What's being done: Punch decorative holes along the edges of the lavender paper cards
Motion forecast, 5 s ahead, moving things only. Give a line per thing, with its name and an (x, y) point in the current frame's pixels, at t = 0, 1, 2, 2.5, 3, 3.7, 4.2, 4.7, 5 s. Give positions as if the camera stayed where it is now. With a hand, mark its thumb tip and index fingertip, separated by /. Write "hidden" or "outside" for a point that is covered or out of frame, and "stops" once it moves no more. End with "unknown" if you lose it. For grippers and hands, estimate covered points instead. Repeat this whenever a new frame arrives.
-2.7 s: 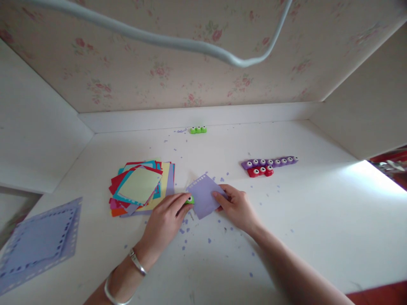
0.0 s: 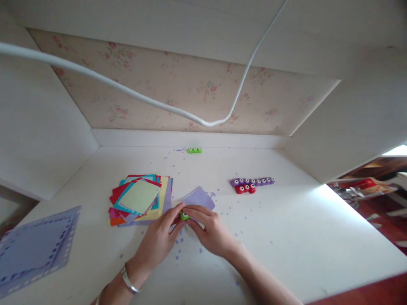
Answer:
small lavender paper card: (198, 200) (198, 200) (206, 204) (211, 196) (209, 190) (209, 190) (200, 197) stops
green craft punch: (184, 216) (259, 201) (258, 189) stops
green craft punch: (190, 151) (190, 151) (190, 151) (190, 151) (194, 150) (181, 211) (178, 212) (182, 208) (182, 208)
left hand: (183, 222)/(184, 204) (187, 228)/(197, 223) (191, 222)/(199, 222) (200, 195)/(205, 197) (198, 155)/(197, 149) (183, 212)/(183, 210) (177, 216)/(181, 207) stops
right hand: (191, 222)/(181, 211) (264, 197)/(262, 193) (238, 196)/(237, 191) (220, 196)/(219, 190) (220, 193)/(219, 190) (218, 193)/(218, 192) (211, 199)/(211, 198) stops

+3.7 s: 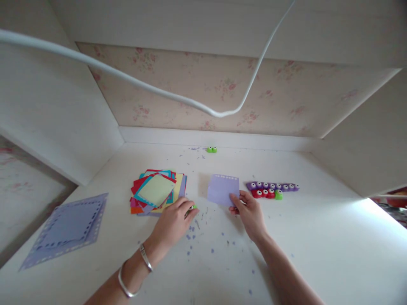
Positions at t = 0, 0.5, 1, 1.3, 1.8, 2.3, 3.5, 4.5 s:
small lavender paper card: (223, 190) (214, 196) (215, 197) (215, 198) (216, 197) stops
right hand: (232, 194)/(232, 193) (225, 200)/(224, 198) stops

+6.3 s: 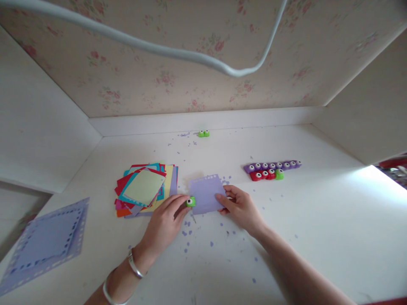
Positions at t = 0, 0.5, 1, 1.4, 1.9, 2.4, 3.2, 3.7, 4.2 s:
green craft punch: (191, 202) (192, 202) (193, 202) (194, 203) (193, 205) (194, 203) (183, 207) (200, 219) (296, 178)
left hand: (189, 208)/(191, 199) (189, 209)/(193, 198) (191, 208)/(195, 199) (191, 199)/(194, 197) (195, 198)/(198, 197) (194, 198)/(203, 195) (182, 214)/(184, 200) (196, 223)/(196, 203) (195, 222)/(198, 211)
right hand: (218, 195)/(217, 193) (216, 199)/(215, 193) (216, 199)/(215, 194) (216, 199)/(215, 193) (216, 199)/(215, 193) (216, 199)/(215, 194) (218, 196)/(218, 189) (206, 226)/(197, 211) (293, 181)/(297, 177)

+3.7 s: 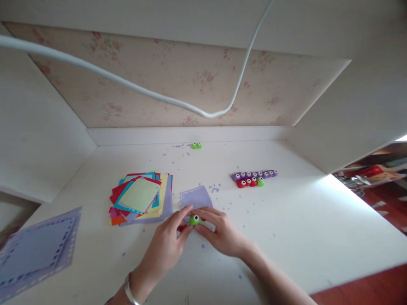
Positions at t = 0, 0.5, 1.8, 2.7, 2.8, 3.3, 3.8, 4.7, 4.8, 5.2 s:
small lavender paper card: (196, 199) (196, 199) (191, 202) (183, 200) (183, 200) (183, 200) (194, 200) (201, 198) stops
green craft punch: (195, 219) (272, 184) (265, 182) stops
green craft punch: (199, 146) (199, 146) (196, 146) (194, 165) (185, 191) (178, 222) (178, 214) (184, 212) stops
left hand: (190, 225)/(191, 206) (190, 224)/(192, 214) (188, 233)/(198, 223) (176, 216)/(181, 212) (173, 213)/(178, 208) (183, 224)/(186, 213) (180, 219)/(181, 210) (184, 219)/(184, 209) stops
right hand: (200, 226)/(191, 213) (270, 187)/(274, 184) (199, 150)/(197, 144) (196, 169)/(195, 160) (190, 195)/(186, 177) (185, 226)/(179, 199) (204, 192)/(207, 191) (212, 196)/(211, 198) stops

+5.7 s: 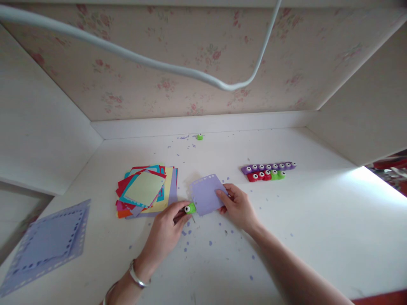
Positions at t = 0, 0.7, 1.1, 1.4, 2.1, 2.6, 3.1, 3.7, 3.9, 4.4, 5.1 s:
left hand: (189, 215)/(190, 205) (189, 216)/(190, 205) (189, 216)/(190, 205) (189, 216)/(191, 205) (189, 216)/(191, 205) (189, 216)/(191, 205) (190, 216)/(191, 204) (191, 216)/(194, 204) (192, 216)/(194, 204) (193, 216)/(194, 204) (196, 207)/(196, 202)
right hand: (219, 191)/(218, 192) (219, 191)/(217, 192) (218, 192)/(217, 193) (218, 191)/(217, 192) (219, 190)/(218, 192) (219, 191)/(217, 192) (217, 193)/(215, 193) (213, 198)/(213, 194) stops

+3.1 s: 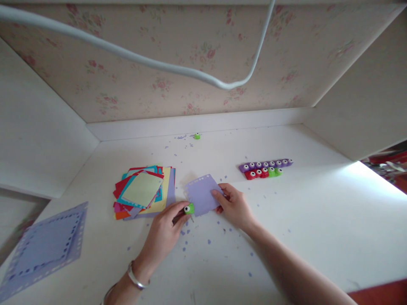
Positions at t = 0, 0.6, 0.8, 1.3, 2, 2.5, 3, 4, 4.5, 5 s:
green craft punch: (189, 208) (189, 209) (190, 209) (190, 209) (192, 208) (192, 210) (189, 212) (206, 221) (275, 186) (285, 171)
left hand: (188, 215)/(189, 204) (189, 215)/(192, 204) (190, 215)/(192, 203) (191, 215)/(192, 203) (194, 206)/(194, 202) (194, 207)/(197, 200) (189, 207)/(190, 203) (206, 229)/(204, 209) (202, 229)/(202, 212) (200, 226)/(202, 214)
right hand: (215, 191)/(213, 192) (211, 197)/(211, 193) (212, 196)/(211, 192) (211, 196)/(211, 192) (212, 196)/(210, 193) (211, 196)/(210, 193) (213, 194)/(211, 192) (210, 227)/(203, 216) (281, 190)/(274, 184) (290, 171)/(286, 164)

